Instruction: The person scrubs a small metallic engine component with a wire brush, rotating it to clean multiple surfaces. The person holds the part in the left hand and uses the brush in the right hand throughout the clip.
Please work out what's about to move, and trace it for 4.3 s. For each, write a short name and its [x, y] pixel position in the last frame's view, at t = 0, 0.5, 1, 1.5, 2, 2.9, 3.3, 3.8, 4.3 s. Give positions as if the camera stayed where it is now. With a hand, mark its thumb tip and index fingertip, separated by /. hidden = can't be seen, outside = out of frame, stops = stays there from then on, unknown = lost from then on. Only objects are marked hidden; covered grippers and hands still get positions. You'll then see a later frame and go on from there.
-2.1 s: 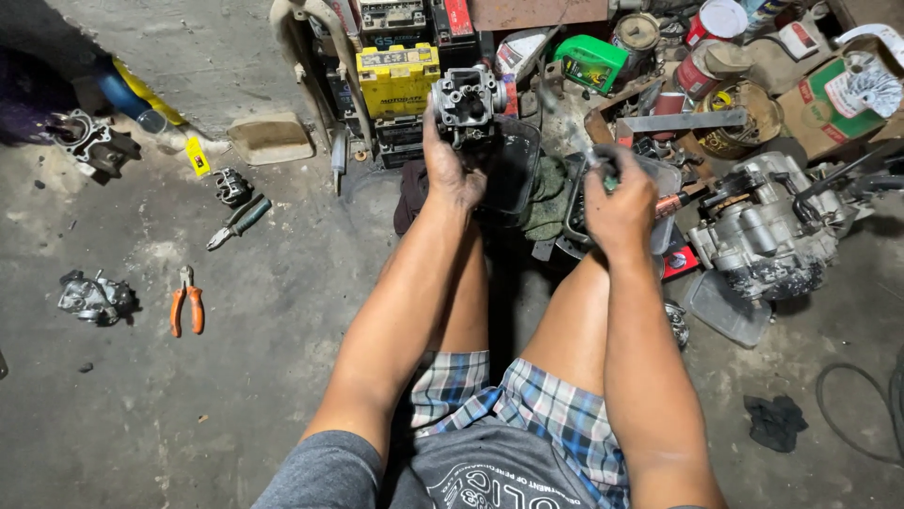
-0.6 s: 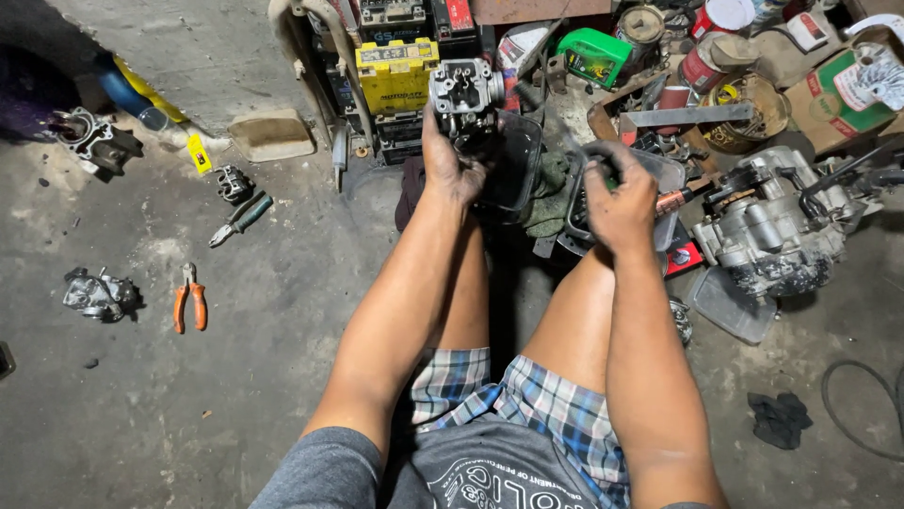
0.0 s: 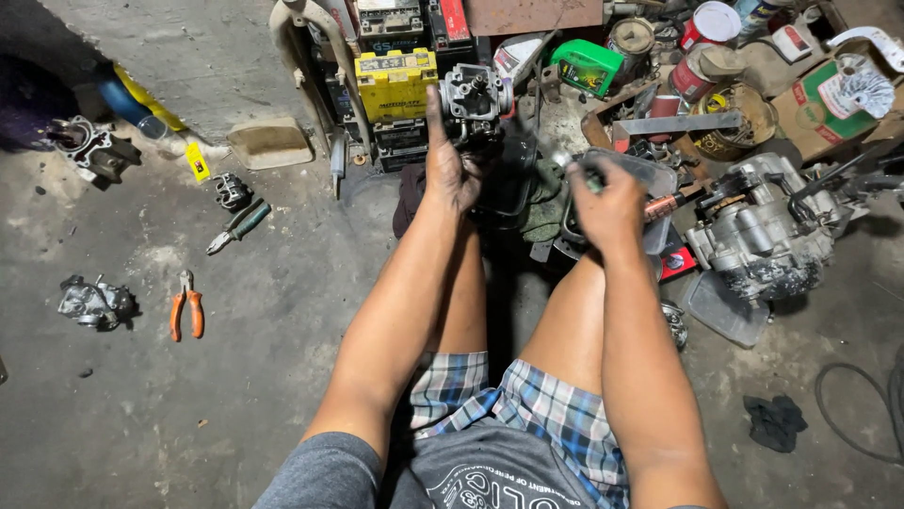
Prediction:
green-handled wire brush: [566, 161] [559, 155] [557, 161] [563, 155] [556, 154] [551, 157] [552, 155] [569, 160] [522, 216]
left hand: [431, 92]/[470, 81] [465, 98]/[473, 95] [468, 97]/[471, 101] [471, 97]/[476, 96] [469, 96]/[468, 97] [461, 96]/[471, 97] [467, 97]/[467, 96] [457, 97]/[474, 91] [443, 96]/[471, 89]
right hand: [570, 169]/[579, 161] [563, 166]/[570, 157] [564, 172]/[566, 165] [567, 169]/[575, 159] [561, 168]/[568, 157] [559, 173]/[567, 166] [558, 174]/[565, 164] [568, 174]/[575, 170] [535, 223]/[538, 213]

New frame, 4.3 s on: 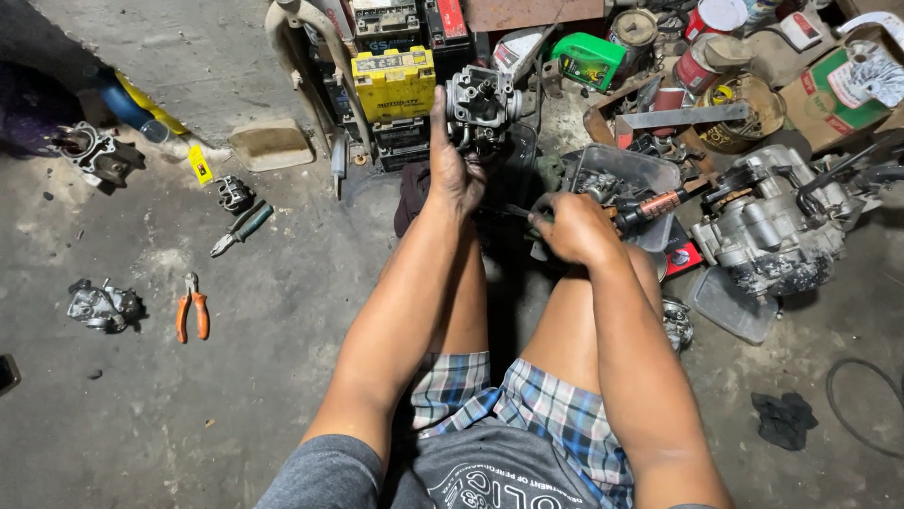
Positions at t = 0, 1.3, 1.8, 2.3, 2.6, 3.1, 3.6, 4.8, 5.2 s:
green-handled wire brush: [523, 212] [554, 157] [563, 147] [569, 156] [529, 209] [589, 141] [583, 142] stops
left hand: [439, 93]/[467, 85] [429, 95]/[455, 83] [452, 92]/[486, 85] [457, 93]/[497, 93] [451, 95]/[487, 84] [455, 95]/[481, 83] [450, 96]/[476, 84] [461, 100]/[486, 87] [467, 102]/[476, 86]
right hand: [535, 219]/[539, 209] [563, 171]/[566, 160] [569, 165]/[575, 149] [575, 166]/[575, 157] [536, 209]/[542, 208] [595, 156]/[603, 154] [588, 158]/[596, 153] [590, 164]/[597, 156] [583, 160]/[590, 151]

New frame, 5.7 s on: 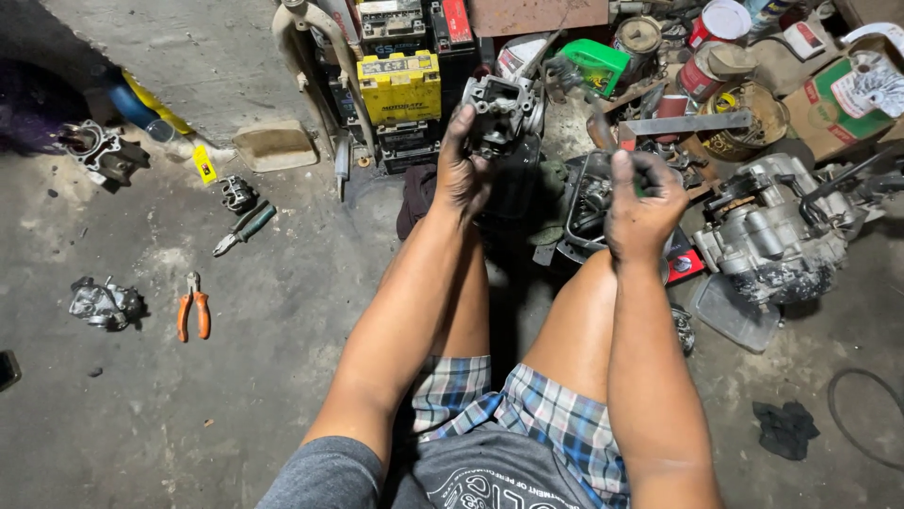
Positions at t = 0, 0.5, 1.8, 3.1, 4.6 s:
green-handled wire brush: [612, 143] [552, 208] [595, 159] [621, 155] [596, 171]
left hand: [469, 114]/[472, 101] [454, 114]/[483, 100] [502, 118]/[461, 95] [520, 124]/[482, 100] [500, 117]/[445, 113]
right hand: [618, 152]/[611, 163] [559, 216]/[566, 196] [620, 172]/[625, 166] [648, 159]/[657, 161] [613, 172]/[621, 178]

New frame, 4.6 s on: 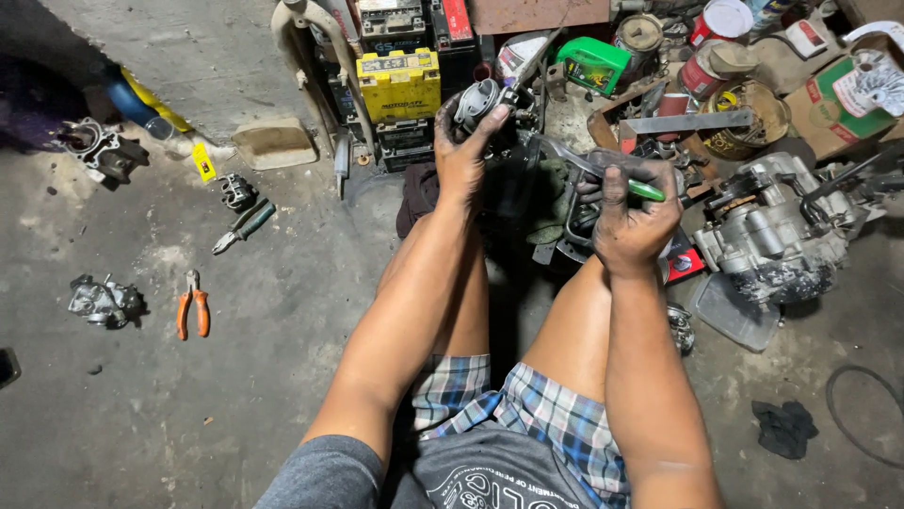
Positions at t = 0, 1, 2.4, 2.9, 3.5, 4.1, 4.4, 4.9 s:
silver metal carburetor body: [489, 112] [479, 106] [478, 95] [483, 109] [495, 120] [487, 115] [496, 116] [489, 114]
green-handled wire brush: [596, 170] [573, 165] [534, 199] [585, 169] [599, 151] [580, 156] [609, 156] [583, 164]
left hand: [499, 114]/[445, 110] [485, 107]/[443, 100] [442, 95]/[476, 83] [456, 101]/[477, 90] [479, 106]/[484, 101] [493, 111]/[466, 98] [523, 128]/[470, 99] [516, 127]/[449, 98]
right hand: [613, 171]/[621, 177] [591, 177]/[596, 167] [544, 197]/[551, 189] [584, 163]/[585, 160] [634, 161]/[639, 153] [595, 176]/[602, 161] [630, 159]/[634, 157] [590, 179]/[596, 169]

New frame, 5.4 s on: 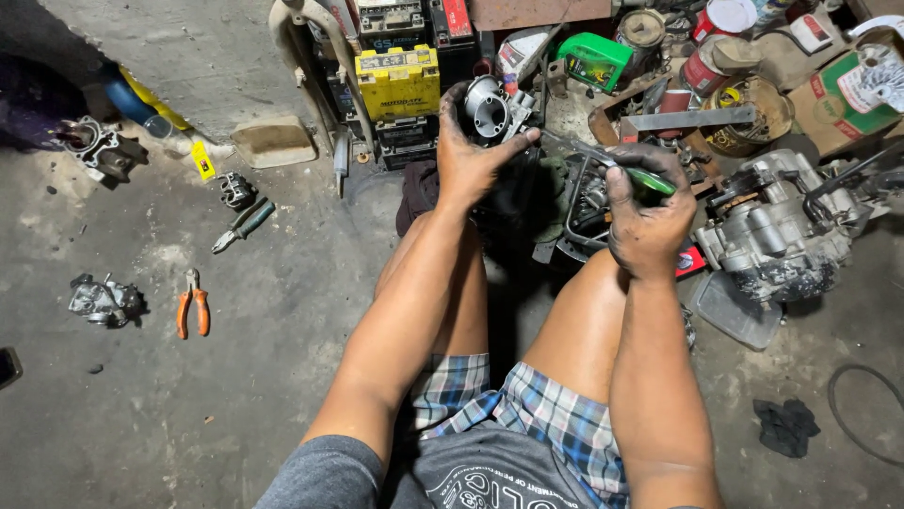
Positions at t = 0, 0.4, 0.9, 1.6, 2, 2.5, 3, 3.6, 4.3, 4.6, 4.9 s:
silver metal carburetor body: [496, 112] [490, 109] [492, 111] [487, 106] [473, 107] [474, 109] [490, 114] [502, 118] [492, 116] stops
green-handled wire brush: [605, 158] [593, 161] [592, 156] [588, 157] [608, 157] [533, 199] [635, 144] [611, 148] [603, 151] [609, 149] [612, 154]
left hand: [529, 134]/[464, 87] [521, 127]/[457, 88] [522, 125]/[460, 92] [516, 122]/[431, 105] [503, 113]/[446, 96] [432, 96]/[446, 77] [463, 94]/[464, 85] [471, 99]/[490, 93] [459, 96]/[475, 83] [449, 99]/[454, 87] [457, 96]/[476, 85]
right hand: [614, 170]/[624, 159] [600, 180]/[604, 169] [606, 170]/[606, 160] [598, 171]/[597, 161] [623, 160]/[622, 154] [544, 200]/[547, 188] [658, 142]/[662, 138] [638, 156]/[636, 151] [628, 156]/[623, 152] [635, 157]/[633, 151] [636, 155]/[629, 151]

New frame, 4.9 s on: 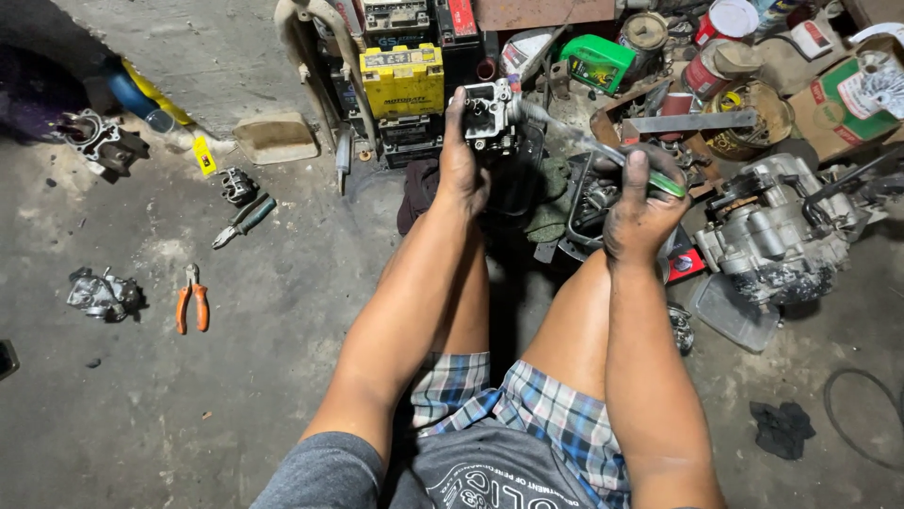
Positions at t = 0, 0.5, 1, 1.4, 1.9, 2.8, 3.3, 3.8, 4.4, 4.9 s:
silver metal carburetor body: [490, 115] [484, 120] [488, 121] [480, 119] [478, 117] [475, 108] [492, 117] [480, 114] [492, 121] [505, 127]
green-handled wire brush: [612, 154] [603, 148] [588, 162] [576, 161] [595, 159] [594, 158] [615, 153] [639, 153] [607, 160] [624, 166]
left hand: [458, 95]/[476, 84] [446, 95]/[492, 99] [451, 96]/[494, 100] [437, 100]/[497, 113] [430, 103]/[494, 102] [419, 105]/[465, 81] [443, 103]/[453, 85] [422, 102]/[470, 84] [450, 93]/[481, 99] [492, 103]/[489, 114]
right hand: [635, 155]/[629, 151] [635, 154]/[631, 153] [623, 156]/[616, 165] [601, 166]/[604, 160] [623, 158]/[615, 158] [607, 147]/[600, 151] [640, 164]/[646, 157] [692, 159]/[663, 179] [639, 156]/[634, 162] [695, 152]/[634, 146]

